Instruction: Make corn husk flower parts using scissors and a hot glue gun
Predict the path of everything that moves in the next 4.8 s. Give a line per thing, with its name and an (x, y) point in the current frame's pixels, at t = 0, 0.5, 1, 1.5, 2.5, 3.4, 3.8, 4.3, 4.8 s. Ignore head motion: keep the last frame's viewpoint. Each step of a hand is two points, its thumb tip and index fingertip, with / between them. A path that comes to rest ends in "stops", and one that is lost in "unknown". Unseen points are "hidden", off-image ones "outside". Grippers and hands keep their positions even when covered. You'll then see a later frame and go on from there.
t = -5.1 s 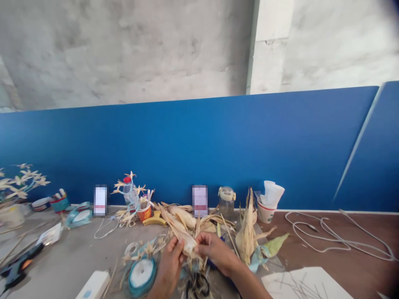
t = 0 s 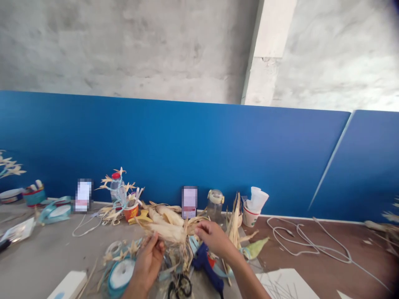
pale dried corn husk leaf: (168, 233) (168, 232) (169, 233) (168, 234) (161, 229) (164, 228) (164, 231) (166, 232) (168, 232)
black-handled scissors: (180, 284) (180, 284) (173, 288) (173, 288) (180, 284) (174, 291) (180, 286) (184, 277) (199, 237)
right hand: (198, 231)/(198, 238) (191, 285)/(186, 285) outside outside outside (176, 294)/(176, 280) (183, 289)/(182, 274) (192, 284)/(187, 268) (201, 229)/(192, 235)

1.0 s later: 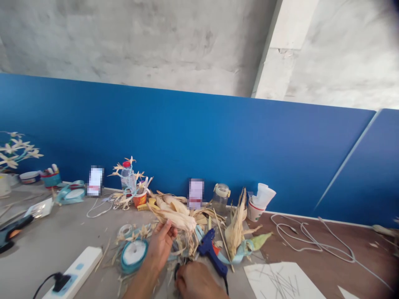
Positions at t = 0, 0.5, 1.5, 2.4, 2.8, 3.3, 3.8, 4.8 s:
pale dried corn husk leaf: (176, 220) (176, 221) (169, 216) (171, 215) (172, 218) (174, 219) (175, 219) (178, 226)
black-handled scissors: (180, 269) (179, 269) (186, 266) (180, 271) (186, 268) (189, 260) (205, 226) (199, 230)
left hand: (172, 220)/(169, 222) (172, 221)/(169, 222) (164, 217)/(161, 217) (163, 216)/(161, 216) (167, 218)/(164, 216) (168, 219)/(166, 219) (168, 219)/(166, 220) (190, 234)/(188, 233)
right hand: (182, 282)/(179, 285) (179, 280)/(178, 283) (158, 292)/(161, 286) (181, 274)/(182, 262) (188, 270)/(187, 257) (196, 266)/(192, 253) (208, 218)/(198, 223) (191, 234)/(196, 223)

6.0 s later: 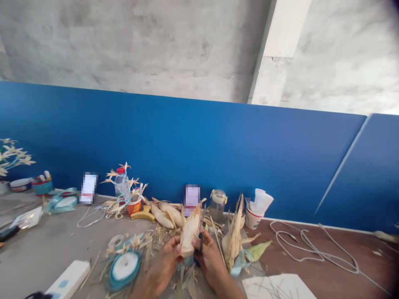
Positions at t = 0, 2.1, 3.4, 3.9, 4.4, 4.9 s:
pale dried corn husk leaf: (190, 230) (182, 224) (183, 224) (181, 224) (178, 226) (178, 228)
black-handled scissors: (201, 236) (183, 255) (185, 255) (183, 257) (178, 261) (178, 261)
left hand: (183, 245)/(187, 244) (176, 238)/(172, 237) (177, 239)/(172, 238) (172, 235)/(168, 234) (167, 230)/(165, 228) (165, 229)/(164, 228)
right hand: (192, 241)/(195, 232) (182, 267)/(173, 258) (184, 264)/(177, 261) (180, 265)/(177, 261) (173, 272)/(174, 269) (171, 276)/(174, 271)

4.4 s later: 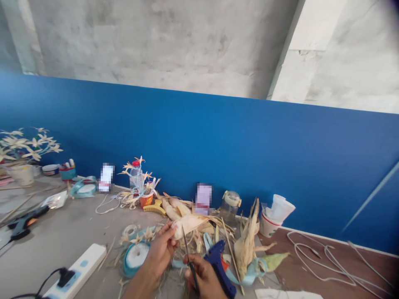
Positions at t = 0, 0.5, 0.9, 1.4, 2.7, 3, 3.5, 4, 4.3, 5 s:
pale dried corn husk leaf: (190, 223) (189, 225) (189, 235) (184, 242) (185, 239) (186, 239) (188, 235) stops
black-handled scissors: (189, 259) (188, 259) (187, 264) (188, 270) (190, 267) (190, 266) (191, 263) stops
left hand: (179, 226)/(177, 224) (176, 225)/(175, 224) (174, 223)/(171, 220) (175, 222)/(172, 221) (175, 223)/(171, 215) (176, 224)/(174, 216) (177, 225)/(173, 216) (181, 226)/(179, 233) (180, 226)/(177, 233) (179, 225)/(176, 236)
right hand: (184, 270)/(184, 266) (182, 272)/(184, 268) (182, 280)/(182, 274) (184, 284)/(182, 278) (183, 280)/(184, 274) (184, 278)/(184, 273) (185, 277)/(185, 268) (190, 279)/(184, 268) (191, 277)/(184, 268) (190, 277)/(188, 273)

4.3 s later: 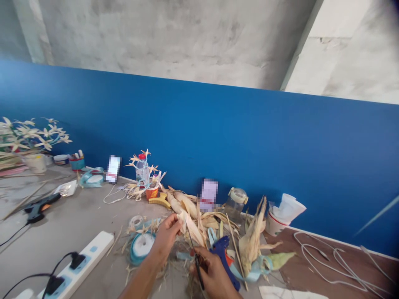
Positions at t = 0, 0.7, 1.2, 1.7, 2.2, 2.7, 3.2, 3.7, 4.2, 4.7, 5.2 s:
pale dried corn husk leaf: (193, 229) (193, 230) (192, 230) (194, 231) (195, 230) (198, 232) (199, 231) (195, 237) stops
black-handled scissors: (195, 257) (197, 257) (198, 256) (199, 256) (199, 254) (200, 254) (203, 251) (207, 245) (198, 255) stops
left hand: (185, 219)/(182, 226) (184, 218)/(181, 229) (184, 218)/(182, 226) (186, 221)/(183, 233) (186, 220)/(187, 219) (191, 226)/(191, 216) (190, 224)/(189, 215) (188, 221)/(184, 229) (187, 221)/(183, 231) (188, 221)/(184, 231) (192, 225)/(188, 233)
right hand: (195, 269)/(189, 259) (194, 269)/(192, 265) (195, 269)/(193, 265) (194, 268)/(193, 263) (194, 264)/(193, 259) (196, 266)/(194, 260) (198, 260)/(202, 260) (199, 249)/(200, 243) (195, 262)/(191, 256) (190, 264)/(188, 257) (191, 261)/(189, 256)

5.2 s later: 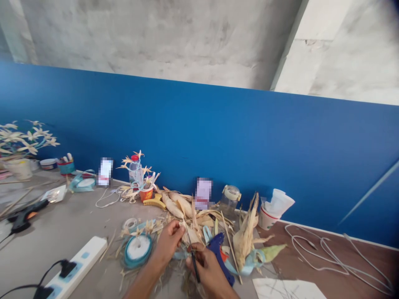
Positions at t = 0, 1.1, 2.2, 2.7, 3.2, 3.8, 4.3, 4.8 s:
small corn husk petal piece: (182, 226) (180, 224) (174, 221) stops
left hand: (187, 225)/(183, 233) (185, 224)/(180, 231) (180, 220)/(176, 222) (181, 222)/(177, 224) (183, 223)/(179, 222) (180, 219)/(179, 229) stops
right hand: (186, 260)/(184, 256) (191, 261)/(193, 265) (185, 261)/(185, 256) unknown

